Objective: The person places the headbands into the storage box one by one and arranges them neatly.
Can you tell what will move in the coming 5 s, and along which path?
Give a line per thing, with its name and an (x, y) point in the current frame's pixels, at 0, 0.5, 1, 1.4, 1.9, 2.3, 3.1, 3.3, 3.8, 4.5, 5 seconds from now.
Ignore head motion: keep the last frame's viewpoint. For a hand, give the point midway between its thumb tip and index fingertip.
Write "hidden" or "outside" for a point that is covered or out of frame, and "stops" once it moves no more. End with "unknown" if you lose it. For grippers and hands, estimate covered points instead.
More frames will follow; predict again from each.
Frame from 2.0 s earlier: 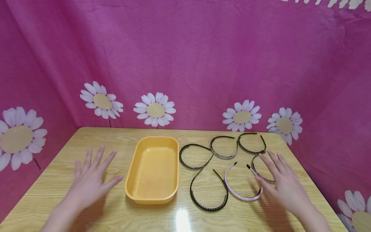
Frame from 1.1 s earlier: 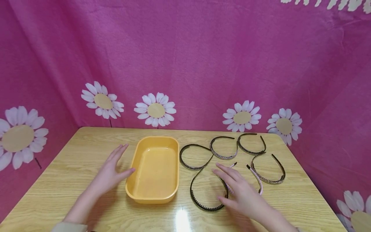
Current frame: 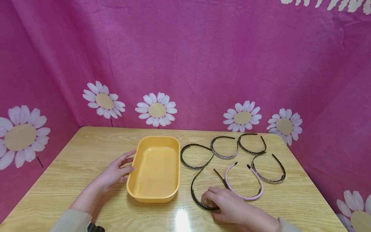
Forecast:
black toothed headband: (208, 208) (207, 207) (207, 204) (207, 199) (207, 187) (204, 179) (176, 169) (169, 168) (159, 171) (153, 179) (153, 182)
right hand: (210, 203) (211, 204) (210, 202) (211, 197) (214, 185) (212, 177) (188, 166) (182, 165) (171, 169) (162, 175) (161, 179)

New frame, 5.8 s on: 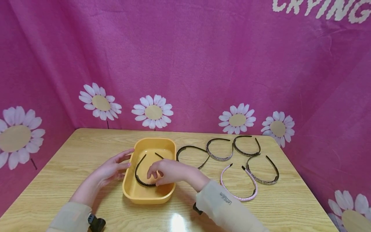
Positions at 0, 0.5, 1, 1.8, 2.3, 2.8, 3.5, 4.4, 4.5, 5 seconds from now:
right hand: (156, 178) (164, 170) (180, 161) (189, 161) (191, 163) (190, 167) (190, 167) (191, 163) (192, 162) (196, 159)

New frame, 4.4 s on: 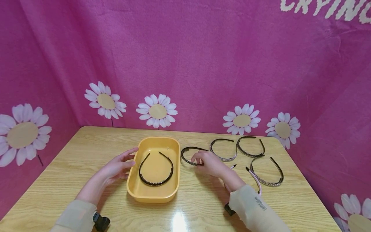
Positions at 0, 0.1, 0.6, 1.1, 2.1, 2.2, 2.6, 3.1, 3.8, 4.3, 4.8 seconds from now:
dark rhinestone headband: (185, 160) (186, 160) (188, 158) (191, 154) (183, 147) (181, 149) (172, 153) (157, 163) (153, 174) (151, 177) (151, 179)
right hand: (195, 163) (196, 162) (200, 159) (203, 156) (199, 151) (197, 151) (190, 154) (178, 162) (174, 167) (171, 168) (171, 169)

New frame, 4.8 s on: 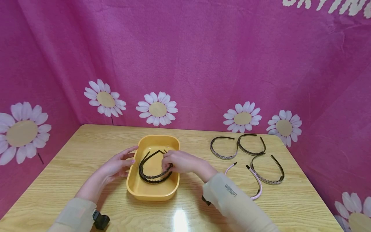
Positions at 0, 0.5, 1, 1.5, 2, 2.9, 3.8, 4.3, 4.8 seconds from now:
right hand: (171, 168) (170, 168) (170, 166) (166, 167) (161, 177) (163, 175) (162, 178) (169, 172) (185, 168)

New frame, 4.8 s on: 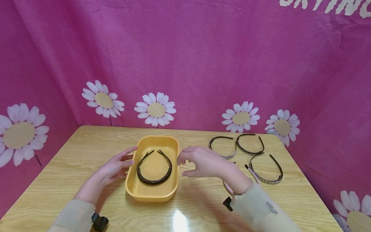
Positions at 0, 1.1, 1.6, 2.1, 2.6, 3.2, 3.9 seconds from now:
pink headband: (228, 190) (228, 190) (228, 190) (240, 196) (238, 197) (237, 194) (230, 185)
right hand: (184, 168) (235, 170) (244, 186) (243, 195) (243, 195) (244, 193) (243, 186)

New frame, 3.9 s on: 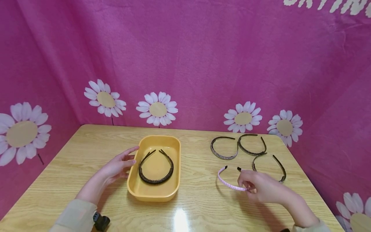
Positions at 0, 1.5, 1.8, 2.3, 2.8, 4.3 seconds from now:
pink headband: (234, 188) (212, 164) (203, 160) (188, 158) (171, 162) (153, 177)
right hand: (245, 186) (223, 164) (216, 159) (201, 156) (183, 160) (164, 174)

